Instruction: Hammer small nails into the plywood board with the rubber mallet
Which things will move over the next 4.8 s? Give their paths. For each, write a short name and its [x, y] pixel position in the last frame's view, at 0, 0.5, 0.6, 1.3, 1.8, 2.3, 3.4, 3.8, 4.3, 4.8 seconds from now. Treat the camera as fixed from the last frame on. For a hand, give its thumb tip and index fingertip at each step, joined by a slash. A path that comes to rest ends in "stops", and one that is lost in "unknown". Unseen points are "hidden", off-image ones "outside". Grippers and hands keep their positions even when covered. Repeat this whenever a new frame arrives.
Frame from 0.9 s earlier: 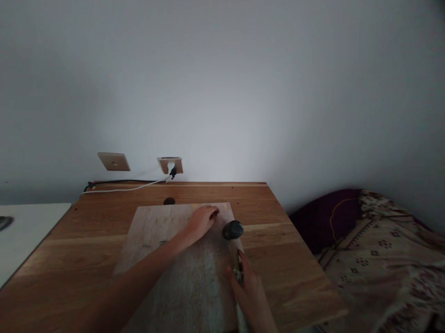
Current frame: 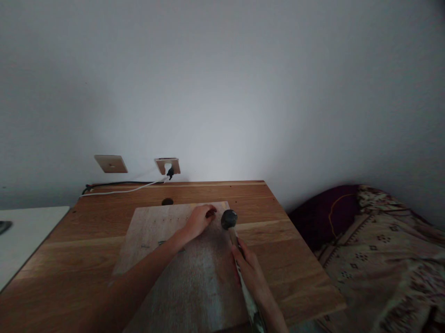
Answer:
black rubber mallet with white handle: [236, 250] [224, 240] [224, 239] [231, 249] [230, 249] [215, 242] [223, 257] [206, 243] [204, 250] [212, 260]
left hand: [212, 216]/[217, 213] [197, 215]/[203, 211] [192, 221]/[196, 218] [198, 225]/[204, 224] [204, 217]/[208, 218] [191, 213]/[198, 206] [194, 219]/[198, 219] [187, 219]/[195, 207] [155, 250]/[163, 249] [174, 230]/[181, 228]
right hand: [231, 244]/[227, 245] [217, 231]/[220, 240] [217, 232]/[220, 240] [226, 245]/[223, 244] [225, 244]/[223, 242] [207, 233]/[208, 239] [218, 251]/[218, 261] [198, 234]/[199, 241] [197, 240]/[199, 249] [205, 254]/[207, 263]

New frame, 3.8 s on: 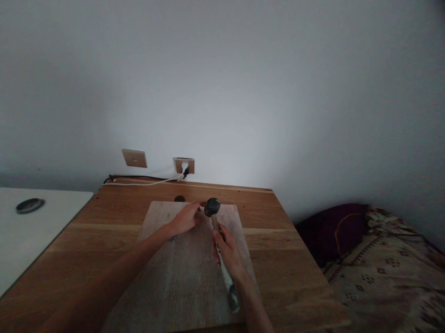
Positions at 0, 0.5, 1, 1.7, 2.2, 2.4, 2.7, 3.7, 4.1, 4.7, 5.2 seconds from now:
black rubber mallet with white handle: [218, 240] [215, 246] [222, 256] [223, 259] [214, 242] [209, 237] [207, 237] [216, 245] [213, 244] [200, 238] [197, 241]
left hand: [198, 216]/[206, 206] [168, 241]/[175, 240] [186, 225]/[192, 224] [196, 216]/[203, 216] [197, 217]/[201, 211] [196, 219]/[200, 211] [196, 218]/[200, 203] [185, 212]/[190, 208] [187, 216]/[192, 217] [187, 218]/[192, 210] [157, 229]/[164, 226]
right hand: [212, 230]/[211, 237] [210, 235]/[210, 244] [217, 249]/[216, 259] [217, 255]/[214, 256] [210, 234]/[209, 240] [204, 228]/[204, 235] [203, 229]/[203, 235] [212, 235]/[211, 244] [208, 235]/[208, 242] [194, 228]/[195, 235] [192, 230]/[194, 239]

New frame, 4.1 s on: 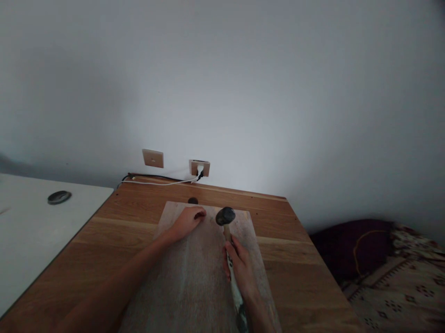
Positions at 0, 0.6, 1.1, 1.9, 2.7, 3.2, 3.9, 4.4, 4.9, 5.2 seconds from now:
black rubber mallet with white handle: [229, 250] [217, 243] [213, 245] [227, 259] [215, 248] [208, 243] [208, 249] [216, 255] [205, 245] [200, 240]
left hand: [201, 218]/[206, 219] [201, 220]/[206, 212] [172, 228]/[178, 226] [194, 218]/[194, 222] [195, 219]/[199, 216] [194, 220]/[199, 208] [175, 234]/[176, 235] [187, 217]/[192, 217] [188, 218]/[194, 210] [178, 221]/[182, 216]
right hand: [225, 240]/[223, 247] [211, 231]/[211, 239] [209, 233]/[209, 242] [223, 252]/[220, 259] [211, 239]/[210, 248] [201, 231]/[201, 238] [203, 238]/[204, 247] [210, 246]/[209, 254] [200, 235]/[200, 243] [194, 230]/[194, 237]

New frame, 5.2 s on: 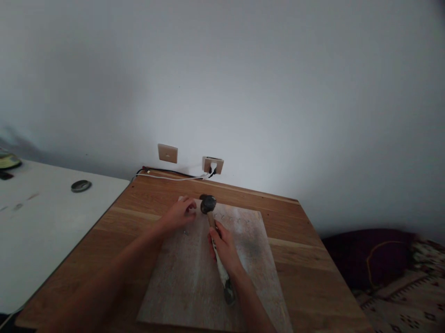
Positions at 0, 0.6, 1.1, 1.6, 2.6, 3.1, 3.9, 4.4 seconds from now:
black rubber mallet with white handle: [213, 236] [220, 256] [220, 254] [220, 255] [206, 231] [204, 235] [226, 256] [265, 265]
plywood board: [217, 258] [217, 258] [217, 258] [217, 258] [217, 258] [217, 258] [214, 255] [244, 260]
left hand: [191, 216]/[194, 211] [183, 228]/[184, 230] [192, 211]/[192, 215] [194, 212]/[197, 214] [192, 213]/[198, 203] [191, 214]/[197, 201] [180, 219]/[179, 212] [214, 265]/[219, 247]
right hand: [208, 226]/[208, 232] [214, 250]/[212, 256] [216, 250]/[211, 248] [215, 250]/[212, 254] [201, 223]/[200, 231] [200, 225]/[198, 231] [239, 267]/[232, 262] [296, 290]/[294, 275]

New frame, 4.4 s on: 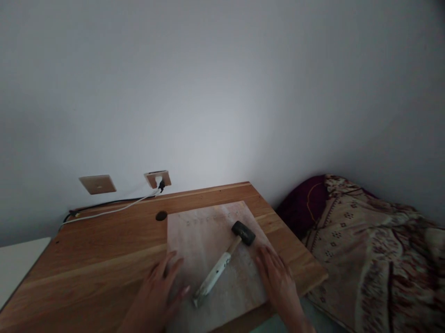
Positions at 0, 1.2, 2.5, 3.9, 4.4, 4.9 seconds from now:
black rubber mallet with white handle: [227, 255] [191, 272] stops
plywood board: [214, 259] [185, 272] [180, 272] stops
left hand: [181, 283]/[183, 262] [135, 260]/[140, 253] [159, 227]/[157, 234] [167, 226]/[167, 231] [175, 230]/[174, 233] [158, 216]/[158, 214]
right hand: [257, 262]/[255, 249] [241, 238]/[240, 234] [210, 200]/[209, 208] [185, 209]/[188, 216] [183, 226]/[189, 231] [197, 200]/[196, 207]

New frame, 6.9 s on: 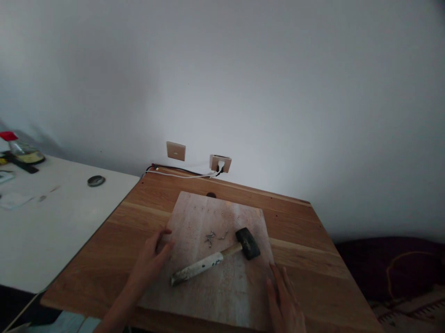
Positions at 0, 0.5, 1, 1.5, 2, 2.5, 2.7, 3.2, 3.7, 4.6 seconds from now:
black rubber mallet with white handle: [222, 255] [160, 231] [155, 230] [226, 256] [235, 266] [275, 269] [278, 271] [282, 268] [282, 268] [278, 246]
plywood board: [216, 254] [164, 233] [161, 233] [217, 254] [222, 255] stops
bunch of small metal nails: [211, 239] [156, 219] [145, 217] [201, 237] [218, 240] stops
left hand: [171, 240]/[170, 233] [117, 208]/[118, 213] [117, 216]/[114, 215] [166, 241]/[167, 232] [195, 239]/[201, 236] [208, 229]/[209, 233] [231, 222]/[234, 223] [250, 218]/[257, 220] [249, 220]/[256, 220] [249, 220]/[258, 211]
right hand: [268, 283]/[268, 266] [206, 268]/[207, 248] [210, 265]/[210, 246] [272, 279]/[271, 268] [235, 256]/[229, 261] [266, 268]/[271, 249] [267, 265]/[271, 248] [271, 264]/[268, 253] [271, 262]/[265, 256] [268, 233]/[264, 239]

